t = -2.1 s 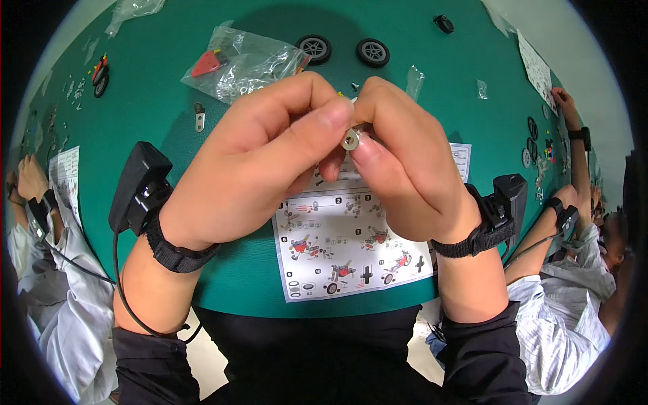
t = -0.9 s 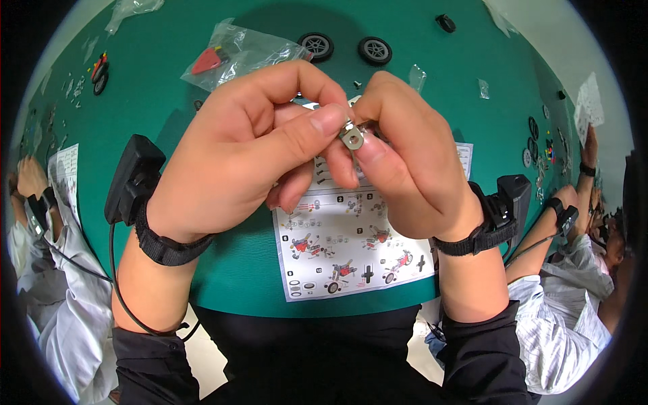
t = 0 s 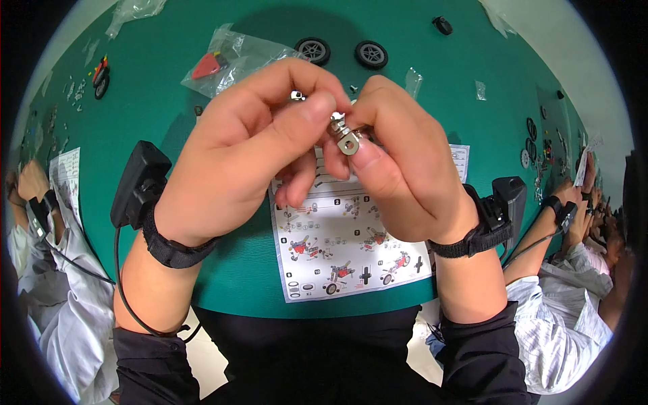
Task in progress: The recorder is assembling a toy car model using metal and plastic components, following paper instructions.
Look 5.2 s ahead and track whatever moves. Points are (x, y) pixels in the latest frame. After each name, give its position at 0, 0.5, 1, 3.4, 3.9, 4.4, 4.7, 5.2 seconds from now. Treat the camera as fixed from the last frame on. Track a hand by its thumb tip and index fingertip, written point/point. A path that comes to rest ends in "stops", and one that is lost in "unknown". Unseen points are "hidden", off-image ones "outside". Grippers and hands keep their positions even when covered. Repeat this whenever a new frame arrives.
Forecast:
metal bracket assembly with screw and nut: (345, 138) (350, 148) (342, 152) (325, 159) (345, 149) (346, 158) (342, 149) (356, 123)
left hand: (323, 106)/(330, 116) (329, 119)/(330, 126) (328, 114)/(324, 132) (324, 111)/(312, 144) (312, 107)/(322, 118) (337, 123)/(325, 142) (326, 108)/(325, 132) (318, 146)/(331, 104)
right hand: (355, 162)/(350, 139) (356, 171)/(346, 148) (352, 172)/(342, 149) (338, 168)/(342, 144) (351, 165)/(351, 140) (353, 167)/(352, 144) (349, 156)/(349, 136) (361, 145)/(347, 129)

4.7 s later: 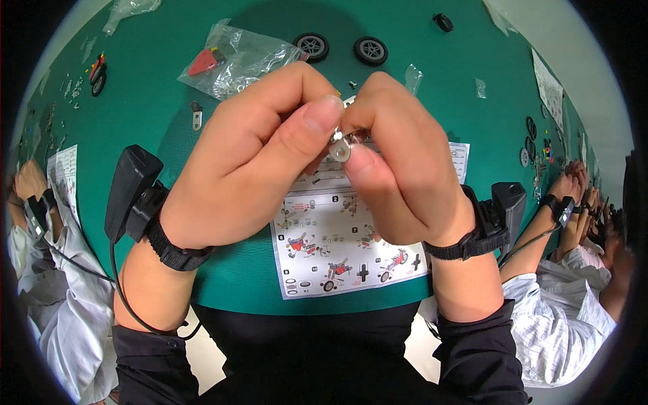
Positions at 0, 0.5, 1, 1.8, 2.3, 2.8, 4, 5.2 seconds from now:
metal bracket assembly with screw and nut: (341, 146) (356, 120) (334, 126) (282, 122) (323, 155) (342, 130) (350, 114) (334, 85)
left hand: (326, 105)/(325, 129) (317, 142)/(330, 102) (297, 138)/(308, 110) (237, 162)/(249, 145) (293, 163)/(318, 123) (316, 137)/(324, 109) (322, 143)/(333, 95) (297, 101)/(304, 92)
right hand: (348, 153)/(349, 133) (361, 142)/(347, 126) (343, 149)/(335, 134) (289, 144)/(298, 131) (331, 166)/(307, 152) (369, 133)/(325, 137) (368, 111)/(380, 157) (352, 65)/(331, 135)

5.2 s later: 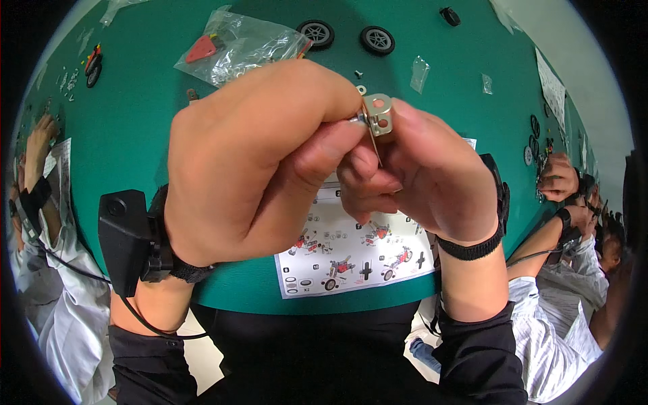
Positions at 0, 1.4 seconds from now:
metal bracket assembly with screw and nut: (376, 116) (441, 159)
left hand: (333, 133)/(340, 121) (363, 181)/(411, 165)
right hand: (399, 96)/(365, 169) (463, 144)/(430, 192)

